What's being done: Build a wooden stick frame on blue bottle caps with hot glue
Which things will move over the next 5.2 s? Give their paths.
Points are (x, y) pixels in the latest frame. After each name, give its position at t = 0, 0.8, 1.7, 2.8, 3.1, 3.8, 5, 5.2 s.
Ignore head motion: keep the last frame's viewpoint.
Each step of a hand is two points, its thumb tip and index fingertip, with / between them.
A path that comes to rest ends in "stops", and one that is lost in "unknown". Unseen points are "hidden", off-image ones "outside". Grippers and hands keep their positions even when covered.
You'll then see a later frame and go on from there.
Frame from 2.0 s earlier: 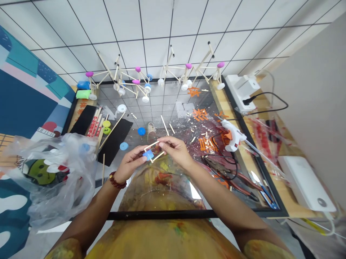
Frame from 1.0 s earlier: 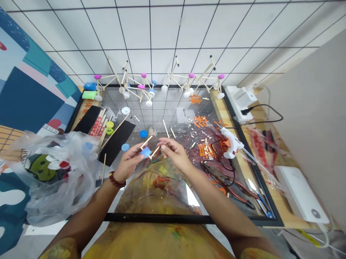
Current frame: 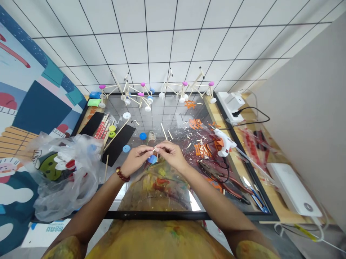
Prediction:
blue bottle caps with wooden stick frame: (153, 158) (156, 154) (155, 153) (154, 151) (154, 150) (154, 150) (156, 147) (157, 147)
left hand: (154, 152)/(156, 151) (156, 145)/(157, 143) (155, 158)/(157, 140) (155, 156)/(155, 140) (155, 155)/(155, 140) (155, 155)/(156, 140) (155, 155)/(155, 136) (157, 154)/(154, 136)
right hand: (156, 148)/(155, 148) (161, 146)/(161, 142) (161, 146)/(163, 147) (163, 145)/(164, 147) (163, 146)/(164, 147) (163, 144)/(164, 146) (166, 142)/(166, 138) (170, 139)/(169, 138)

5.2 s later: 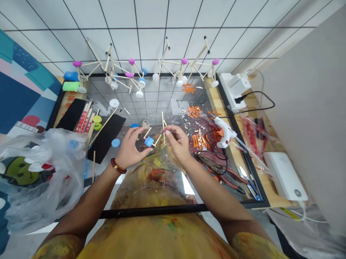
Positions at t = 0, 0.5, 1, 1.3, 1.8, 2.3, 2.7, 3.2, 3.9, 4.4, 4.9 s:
short wooden stick: (165, 124) (165, 124) (165, 124) (165, 124) (165, 124) (165, 124) (166, 125) (159, 132) stops
left hand: (151, 148)/(147, 128) (145, 142)/(146, 132) (144, 141)/(141, 126) (142, 142)/(144, 129) (138, 143)/(143, 128) (140, 142)/(144, 130) stops
right hand: (166, 132)/(164, 129) (167, 131)/(164, 130) (157, 142)/(153, 139) (156, 142)/(155, 141) (169, 131)/(163, 129) (168, 132)/(163, 128) (170, 128)/(170, 129) (163, 133)/(162, 135) (162, 137)/(156, 128) (161, 138)/(157, 129) (160, 141)/(155, 130)

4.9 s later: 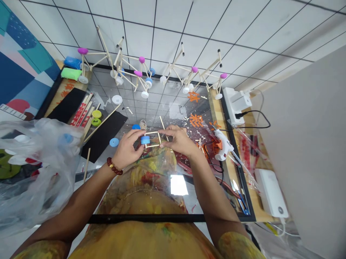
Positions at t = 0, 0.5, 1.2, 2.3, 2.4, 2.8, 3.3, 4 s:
long wooden stick: (164, 127) (164, 127) (164, 127) (164, 127) (164, 127) (164, 127) (164, 127) (166, 135)
left hand: (141, 144)/(146, 133) (141, 144)/(147, 133) (142, 144)/(146, 133) (142, 144)/(147, 133) (142, 144)/(147, 133) (141, 144)/(147, 132) (140, 145)/(146, 130) (130, 138)/(135, 127)
right hand: (160, 146)/(157, 133) (161, 143)/(157, 134) (162, 141)/(157, 134) (161, 141)/(157, 134) (161, 141)/(157, 134) (165, 137)/(157, 133) (165, 137)/(157, 133) (173, 151)/(176, 156)

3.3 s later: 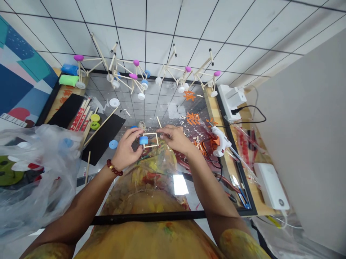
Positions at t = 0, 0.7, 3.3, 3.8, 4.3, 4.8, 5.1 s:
long wooden stick: (161, 127) (164, 134) stops
white hot glue gun: (222, 140) (222, 140) (237, 140) (182, 138) (176, 137) stops
left hand: (139, 146)/(144, 131) (128, 139)/(133, 129) (129, 136)/(130, 125) stops
right hand: (163, 137)/(155, 133) (171, 150)/(174, 154) (229, 148)/(222, 156) (177, 145)/(172, 138) (172, 142)/(169, 142) unknown

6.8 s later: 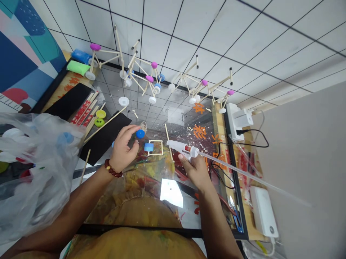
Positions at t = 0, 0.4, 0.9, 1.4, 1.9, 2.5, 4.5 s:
white hot glue gun: (184, 150) (184, 149) (185, 150) (185, 150) (186, 151) (189, 152) (186, 162)
left hand: (136, 140)/(142, 128) (136, 140)/(142, 128) (136, 140)/(142, 128) (136, 140)/(142, 128) (136, 140)/(142, 128) (135, 140)/(142, 128) (150, 154)/(156, 133)
right hand: (179, 154)/(178, 157) (179, 154)/(179, 160) (179, 155)/(182, 165) (178, 155)/(183, 165) (180, 156)/(179, 156) (183, 156)/(179, 149) (182, 167)/(179, 160)

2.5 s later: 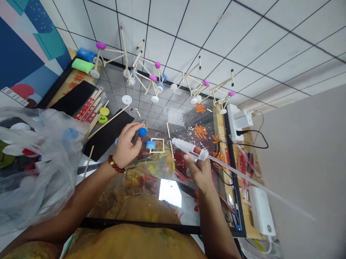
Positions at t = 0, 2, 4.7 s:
white hot glue gun: (191, 150) (187, 160) (189, 161)
left hand: (138, 137)/(145, 126) (152, 151)/(159, 131) (155, 156)/(160, 132)
right hand: (185, 154)/(180, 147) (183, 165)/(180, 158) (185, 166)/(182, 165)

